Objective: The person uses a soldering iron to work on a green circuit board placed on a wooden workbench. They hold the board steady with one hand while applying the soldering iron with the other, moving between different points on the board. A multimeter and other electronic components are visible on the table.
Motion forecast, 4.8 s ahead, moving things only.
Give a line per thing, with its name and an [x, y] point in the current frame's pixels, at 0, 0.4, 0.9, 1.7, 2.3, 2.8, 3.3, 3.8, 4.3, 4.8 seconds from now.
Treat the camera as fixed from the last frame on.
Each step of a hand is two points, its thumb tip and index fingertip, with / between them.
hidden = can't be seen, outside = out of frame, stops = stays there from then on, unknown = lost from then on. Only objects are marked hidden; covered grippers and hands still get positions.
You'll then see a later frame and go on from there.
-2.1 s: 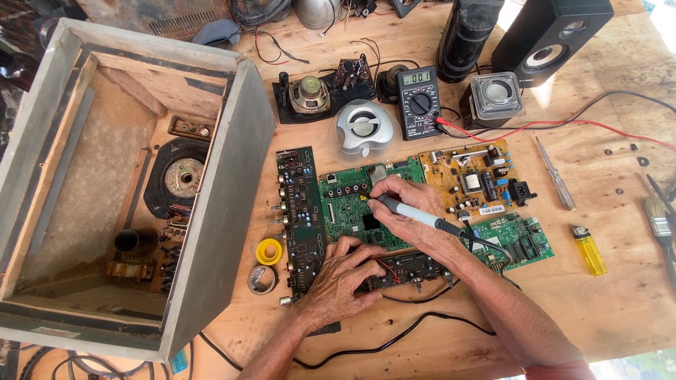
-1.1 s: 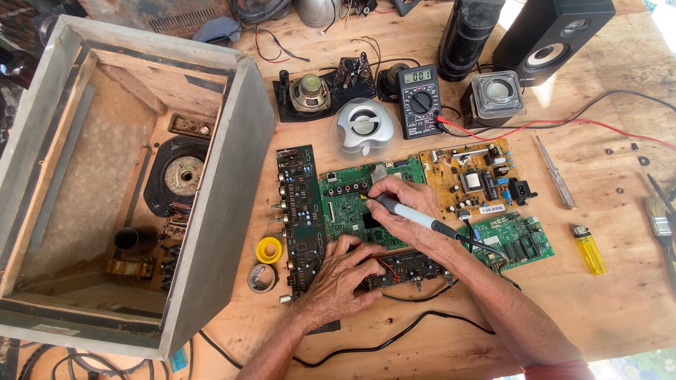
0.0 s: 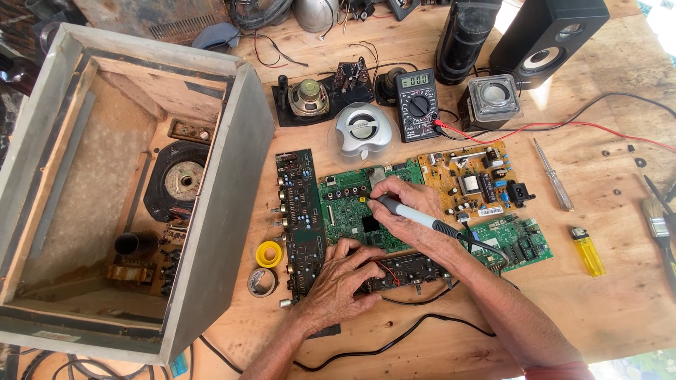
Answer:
grey and white soldering iron: [413, 215] [413, 214] [417, 211] [424, 200] [413, 199] [406, 210] [415, 201] [411, 186] [393, 198] [387, 207]
right hand: [373, 202]/[376, 198] [373, 203]/[377, 197] [378, 201]/[380, 195] [378, 202]/[378, 186] [369, 203]/[370, 190] [372, 211]/[376, 198] [370, 192]/[377, 195] [360, 194]/[364, 179] [349, 205]/[351, 194] [345, 209]/[347, 199]

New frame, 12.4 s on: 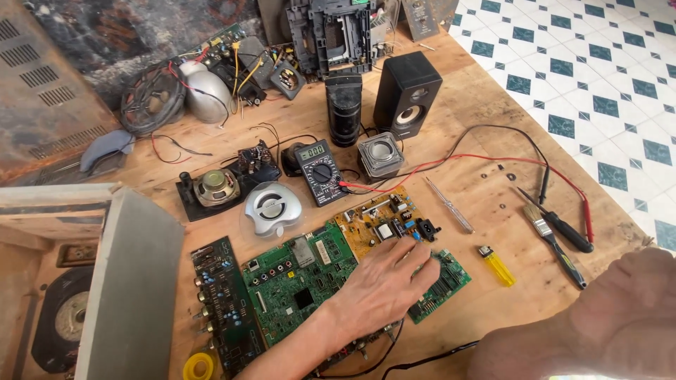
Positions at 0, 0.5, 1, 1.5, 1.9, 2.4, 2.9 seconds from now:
grey and white soldering iron: hidden hidden hidden hidden hidden [570, 256] [594, 271]
left hand: [411, 268]/[423, 269] [449, 234]/[468, 225] [452, 227]/[455, 225] [448, 231]/[463, 220] [467, 251]/[486, 247] [499, 258]/[509, 250] [432, 251]/[453, 242]
right hand: outside outside outside outside outside [562, 262]/[549, 235] [662, 309]/[610, 261]

